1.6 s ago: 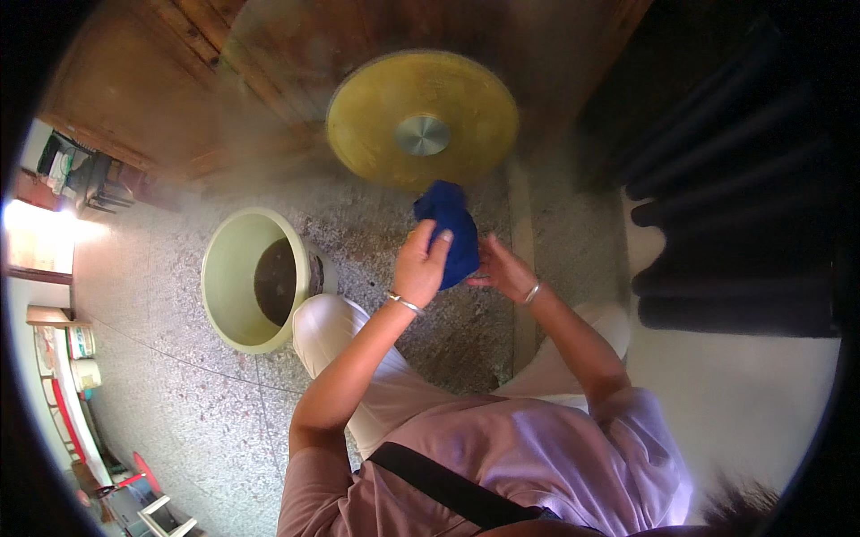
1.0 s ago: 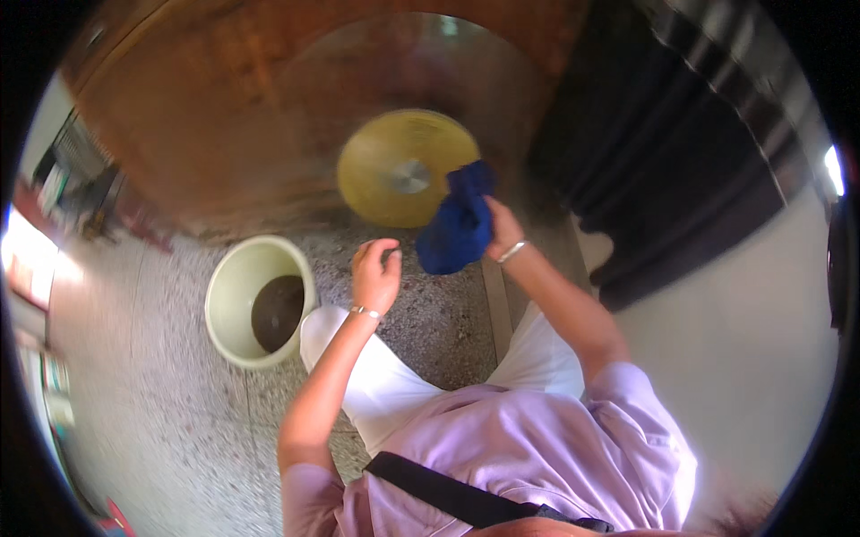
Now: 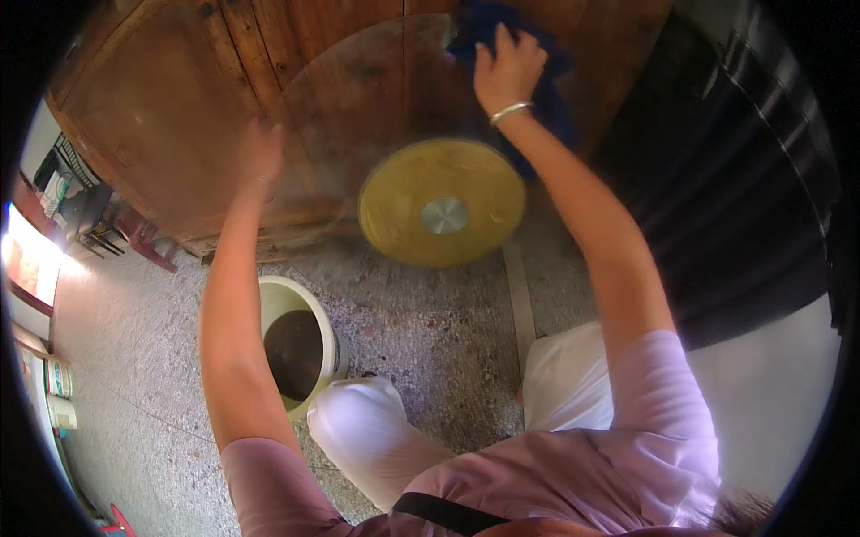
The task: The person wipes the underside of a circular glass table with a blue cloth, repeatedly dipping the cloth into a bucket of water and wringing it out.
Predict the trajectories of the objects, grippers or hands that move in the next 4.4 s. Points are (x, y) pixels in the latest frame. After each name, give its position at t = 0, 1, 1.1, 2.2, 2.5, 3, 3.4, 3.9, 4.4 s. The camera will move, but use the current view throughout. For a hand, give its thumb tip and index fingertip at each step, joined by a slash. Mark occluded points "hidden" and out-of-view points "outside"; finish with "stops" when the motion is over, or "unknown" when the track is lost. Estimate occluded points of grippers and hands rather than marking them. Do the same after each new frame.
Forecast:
blue cloth: (511, 60) (471, 61) (484, 64) (475, 59) (457, 88) (476, 54) (394, 60) (425, 50) (387, 88)
left hand: (275, 126)/(258, 118) (273, 136)/(263, 130) (273, 137)/(263, 131) (275, 136)/(263, 130) (270, 140)/(257, 131) (424, 233)/(391, 207) (457, 277)/(438, 251) (465, 278)/(447, 252) (457, 270)/(437, 243)
right hand: (481, 48)/(498, 27) (458, 80)/(444, 53) (472, 83)/(459, 56) (457, 71)/(440, 50) (450, 94)/(439, 77) (451, 63)/(455, 43) (371, 80)/(363, 57) (387, 66)/(388, 40) (371, 120)/(353, 104)

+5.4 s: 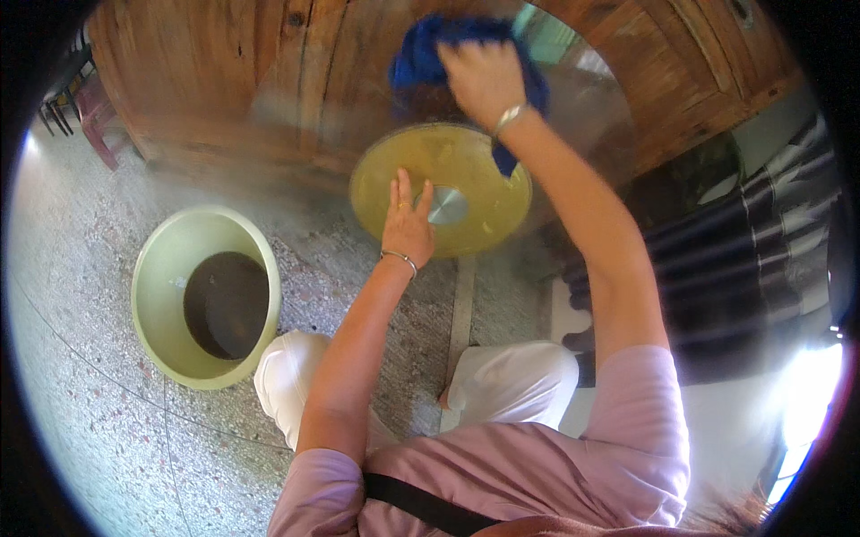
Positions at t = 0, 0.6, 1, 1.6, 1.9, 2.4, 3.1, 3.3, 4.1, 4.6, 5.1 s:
blue cloth: (464, 64) (465, 51) (463, 71) (451, 66) (474, 42) (436, 105) (461, 133) (428, 100) (430, 93) (408, 71) (441, 67)
right hand: (454, 73)/(439, 57) (443, 59)/(434, 35) (450, 85)/(451, 78) (445, 88)/(437, 73) (454, 54)/(449, 32) (428, 128)/(407, 111) (448, 144)/(427, 126) (415, 112)/(396, 96) (412, 101)/(411, 97) (391, 75)/(392, 68) (392, 45)/(396, 43)

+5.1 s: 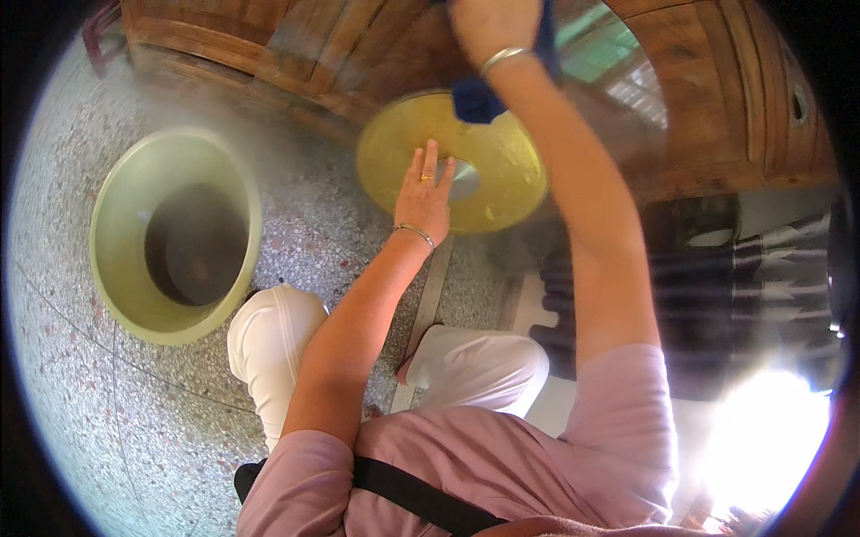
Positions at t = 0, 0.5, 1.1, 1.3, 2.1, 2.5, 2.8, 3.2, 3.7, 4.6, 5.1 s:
blue cloth: (504, 40) (511, 48) (462, 56) (453, 105) (433, 12) (384, 7) (352, 75) (337, 26) outside (397, 36) (504, 13)
right hand: (460, 2)/(466, 1) outside (451, 61)/(452, 50) (434, 101)/(433, 96) outside outside (318, 83)/(316, 78) (311, 32)/(310, 28) outside (373, 21)/(374, 18) (505, 9)/(522, 3)

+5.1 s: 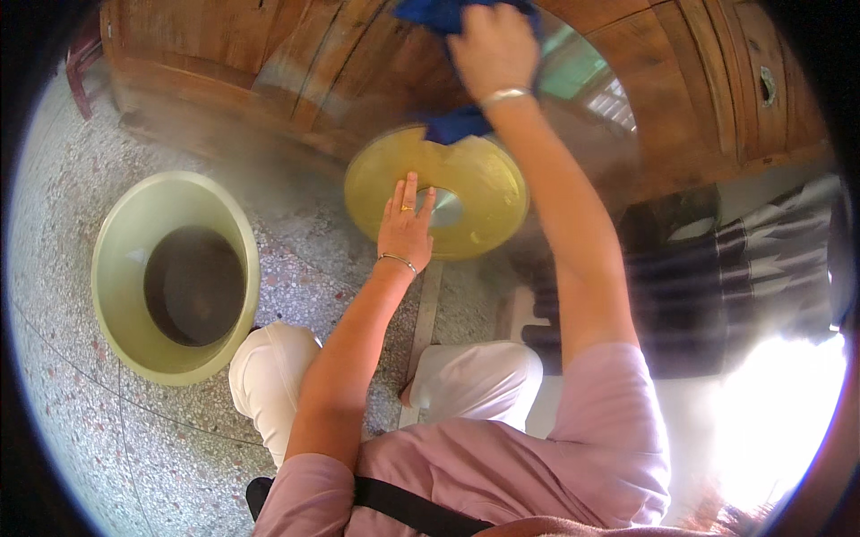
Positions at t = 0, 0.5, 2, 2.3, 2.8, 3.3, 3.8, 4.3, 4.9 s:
blue cloth: (468, 40) (566, 84) (470, 154) (454, 225) (485, 263) (438, 271) (573, 20) (579, 159) (548, 122)
left hand: (430, 235)/(434, 189) (427, 237)/(429, 190) (420, 238)/(428, 194) (414, 224)/(424, 192) (413, 233)/(403, 228) (457, 241)/(442, 221) (563, 32)/(570, 4) (575, 178)/(592, 174) (533, 140)/(549, 132)
right hand: (468, 36)/(484, 28) (531, 60)/(554, 65) (454, 159)/(465, 150) (469, 208)/(461, 197) (514, 250)/(502, 235) (454, 273)/(459, 234) (594, 205)/(606, 208) (579, 195)/(586, 195) (592, 202)/(597, 210)

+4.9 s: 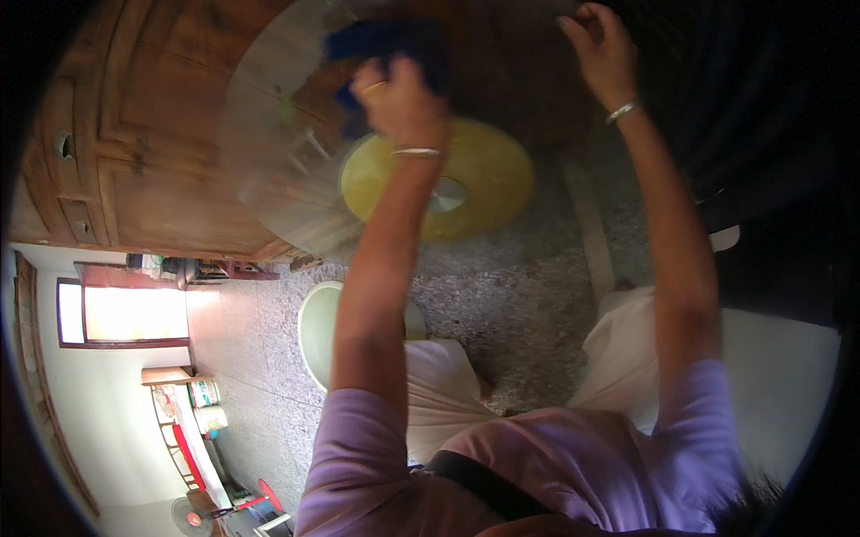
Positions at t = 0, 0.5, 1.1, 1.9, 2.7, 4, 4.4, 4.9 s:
blue cloth: (387, 60) (279, 125) (379, 108) (297, 145) (306, 152) (414, 238) (409, 237) (405, 239)
left hand: (411, 79)/(399, 63) (308, 144)/(281, 134) (383, 122)/(384, 98) (319, 165)/(290, 160) (326, 152)/(292, 149) (418, 239)/(390, 228) (418, 239)/(386, 226) (410, 240)/(384, 228)
right hand: (569, 21)/(588, 19) (562, 16)/(584, 14) (564, 10)/(585, 9) (564, 8)/(584, 3) (565, 4)/(584, 2) unknown

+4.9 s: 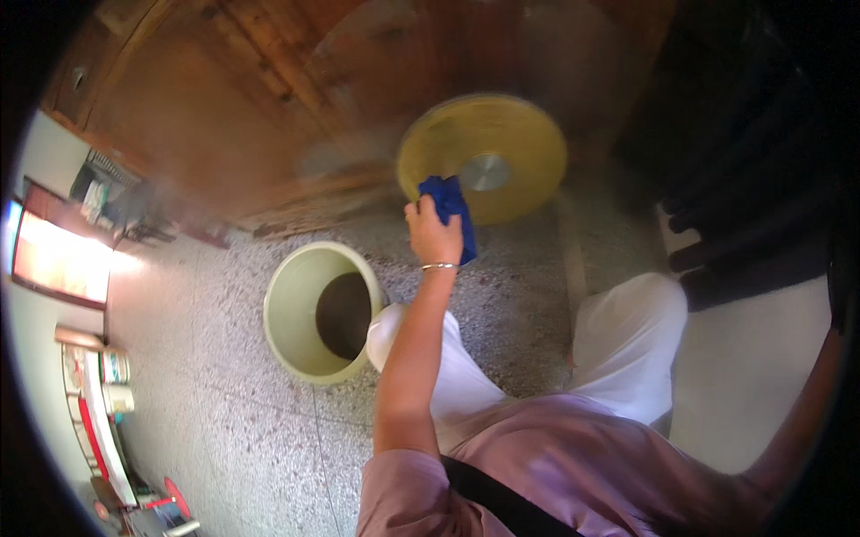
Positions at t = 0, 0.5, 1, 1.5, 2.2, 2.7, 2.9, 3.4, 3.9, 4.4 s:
blue cloth: (447, 212) (462, 210) (477, 203) (438, 216) (538, 74) (556, 25) (604, 52) outside (508, 9) (584, 132)
left hand: (451, 215)/(429, 197) (456, 217)/(431, 194) (463, 202)/(446, 189) (445, 200)/(431, 187) (478, 92)/(451, 34) (445, 84)/(405, 21) (454, 87)/(413, 12) (451, 89)/(410, 15) (448, 91)/(404, 15) unknown

